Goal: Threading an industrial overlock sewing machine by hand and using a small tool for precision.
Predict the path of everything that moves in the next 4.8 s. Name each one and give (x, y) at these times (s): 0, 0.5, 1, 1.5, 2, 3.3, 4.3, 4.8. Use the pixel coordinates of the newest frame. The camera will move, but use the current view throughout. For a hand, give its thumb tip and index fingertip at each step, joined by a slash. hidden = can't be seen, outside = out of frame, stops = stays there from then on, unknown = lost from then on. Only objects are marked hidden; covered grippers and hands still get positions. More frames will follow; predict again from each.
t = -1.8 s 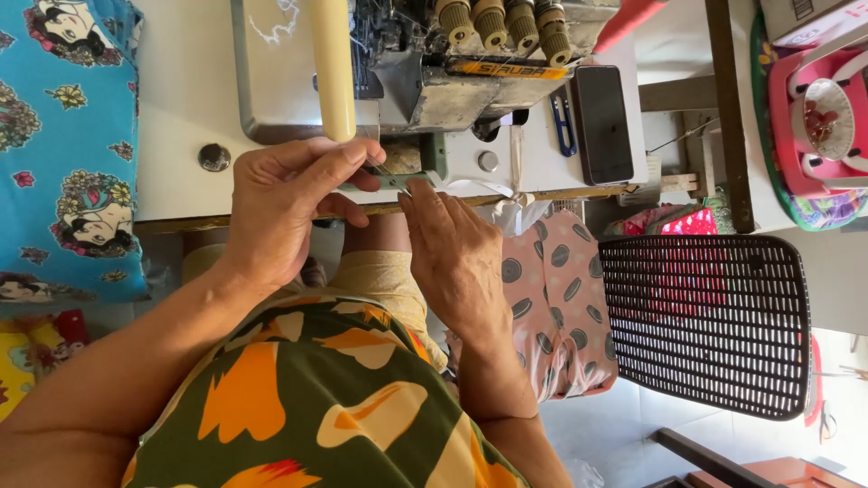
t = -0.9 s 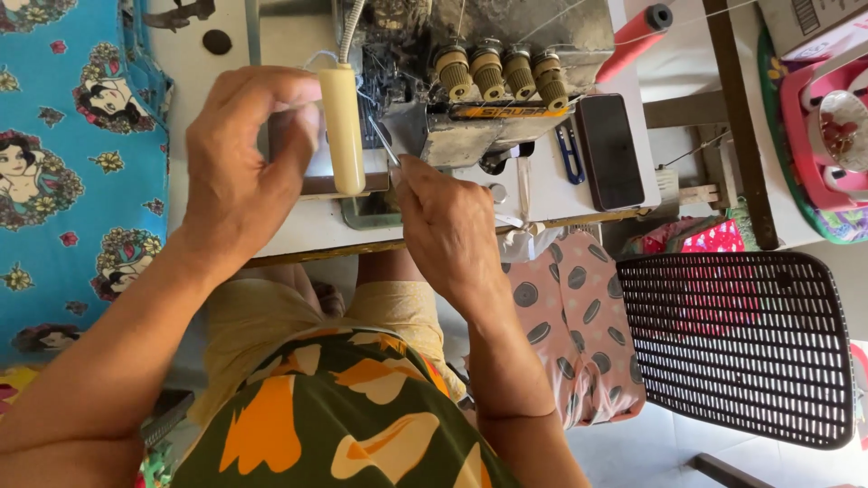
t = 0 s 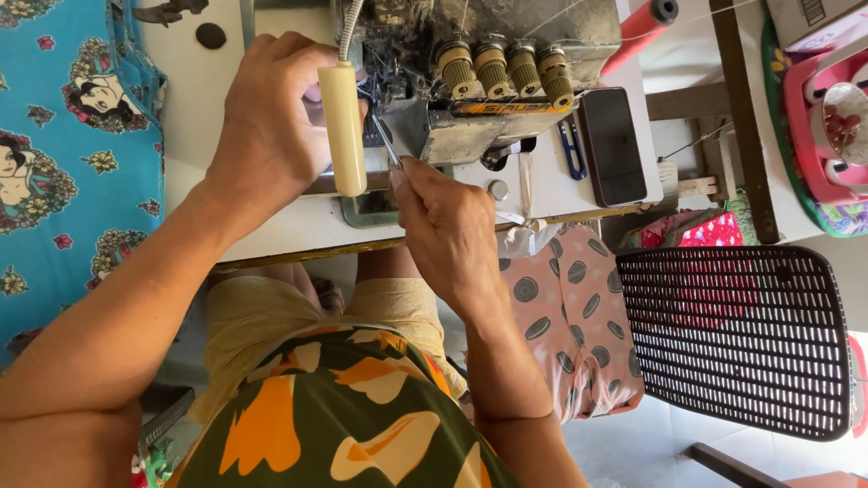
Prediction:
metal tweezers: (388, 145) (385, 144) (382, 142) (379, 140) (377, 142) (373, 138) stops
left hand: (363, 104)/(349, 76) (337, 113)/(355, 76) (334, 114)/(357, 80) (341, 110)/(356, 76) (331, 111)/(351, 74) (319, 111)/(344, 77) (338, 113)/(355, 83) (336, 111)/(355, 86)
right hand: (399, 176)/(422, 215) (394, 165)/(422, 203) (387, 163)/(408, 211) (386, 162)/(401, 210) (385, 165)/(407, 208) (386, 164)/(401, 207) (380, 164)/(399, 209) (375, 165)/(396, 209)

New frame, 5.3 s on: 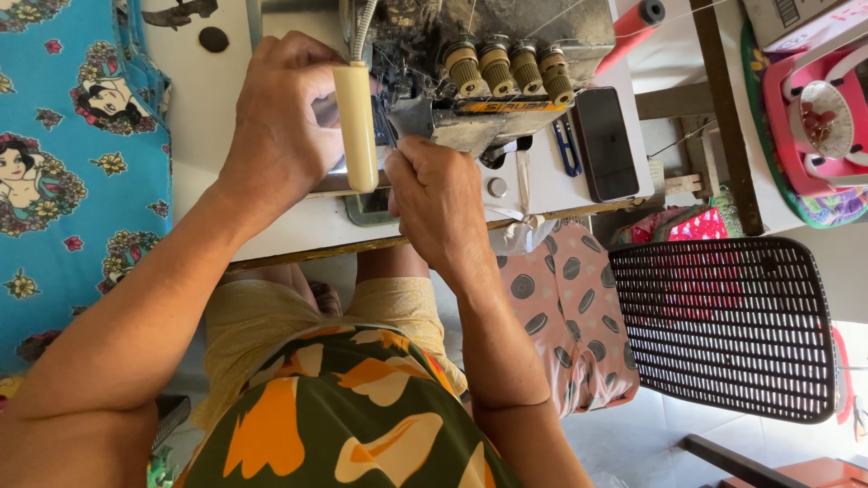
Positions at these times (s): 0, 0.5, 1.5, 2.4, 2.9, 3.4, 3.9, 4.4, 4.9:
metal tweezers: (389, 131) (389, 132) (401, 137) stops
left hand: (352, 108)/(371, 83) (354, 107)/(371, 83) (352, 85)/(368, 79) (377, 91)/(381, 92) (378, 92)/(383, 92) (371, 90)/(382, 95) (369, 91)/(380, 94) (361, 83)/(380, 89) (370, 90)/(379, 94)
right hand: (396, 155)/(415, 199) (397, 154)/(410, 203) (409, 163)/(421, 207) (413, 167)/(429, 203) stops

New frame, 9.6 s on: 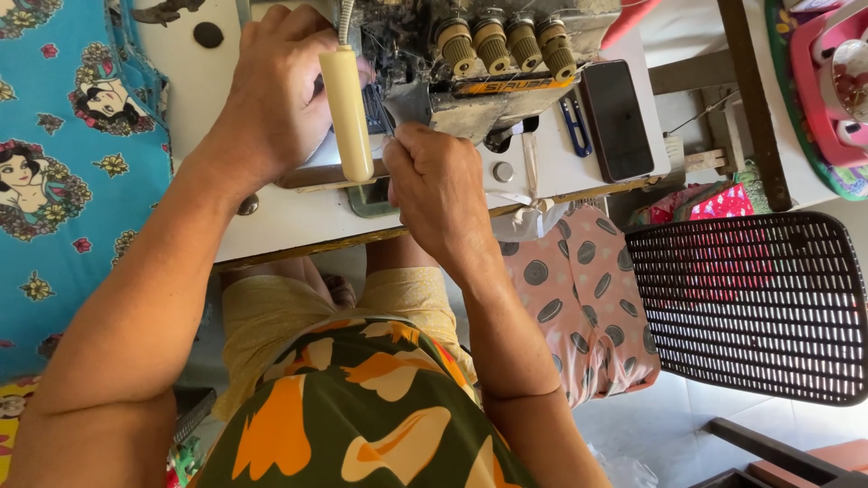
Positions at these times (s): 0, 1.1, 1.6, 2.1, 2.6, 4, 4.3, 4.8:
metal tweezers: (388, 119) (387, 121) (387, 128) (388, 129) (387, 126) (450, 129) (447, 160) (475, 220)
left hand: (350, 73)/(367, 79) (346, 71)/(366, 74) (325, 81)/(338, 72) (379, 91)/(353, 89) (375, 85)/(355, 91) (328, 131)/(329, 138) (361, 203)/(356, 195) (405, 239)/(427, 216)
right hand: (395, 143)/(415, 188) (393, 142)/(422, 177) (393, 153)/(418, 190) (398, 158)/(410, 188) (400, 157)/(410, 184) (442, 155)/(432, 166) (400, 173)/(387, 159) (431, 216)/(427, 224)

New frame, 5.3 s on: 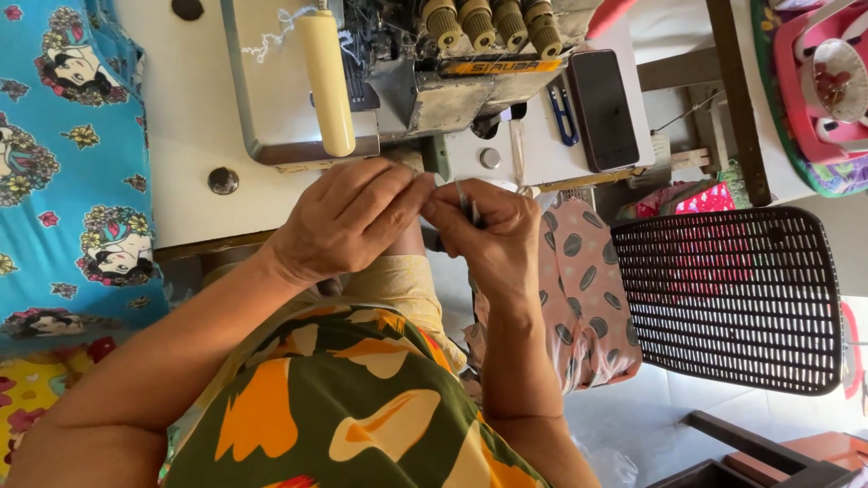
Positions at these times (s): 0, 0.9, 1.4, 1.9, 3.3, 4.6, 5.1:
metal tweezers: (467, 203) (463, 169) (353, 217) (319, 207) (387, 185) (385, 91) (370, 93)
left hand: (423, 192)/(427, 178) (306, 167)/(318, 159) (261, 157)/(269, 154) (263, 171)/(278, 162) (347, 167)/(362, 154) (360, 72)/(324, 29) (288, 45)/(333, 23)
right hand: (423, 203)/(426, 210) (428, 182)/(427, 175) (355, 243)/(352, 209) (306, 201)/(306, 167) (401, 208)/(400, 177) (399, 124)/(412, 154) (386, 127)/(401, 159)

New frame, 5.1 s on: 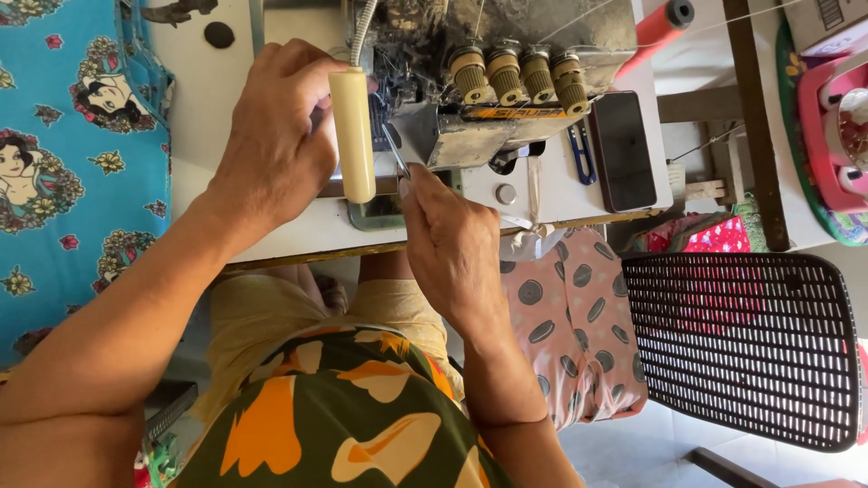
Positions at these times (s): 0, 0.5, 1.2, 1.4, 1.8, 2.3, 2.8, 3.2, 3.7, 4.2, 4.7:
left hand: (317, 102)/(363, 80) (373, 110)/(368, 87) (358, 118)/(372, 89) (354, 120)/(369, 84) (348, 123)/(365, 86) (342, 122)/(364, 86) (329, 123)/(363, 88) (327, 98)/(348, 74) (358, 98)/(372, 91) (369, 97)/(371, 95) (360, 94)/(367, 93)
right hand: (409, 187)/(422, 218) (408, 182)/(425, 217) (403, 179)/(428, 214) (400, 176)/(427, 215) (394, 175)/(422, 214) (395, 175)/(420, 215) (398, 176)/(420, 213) stops

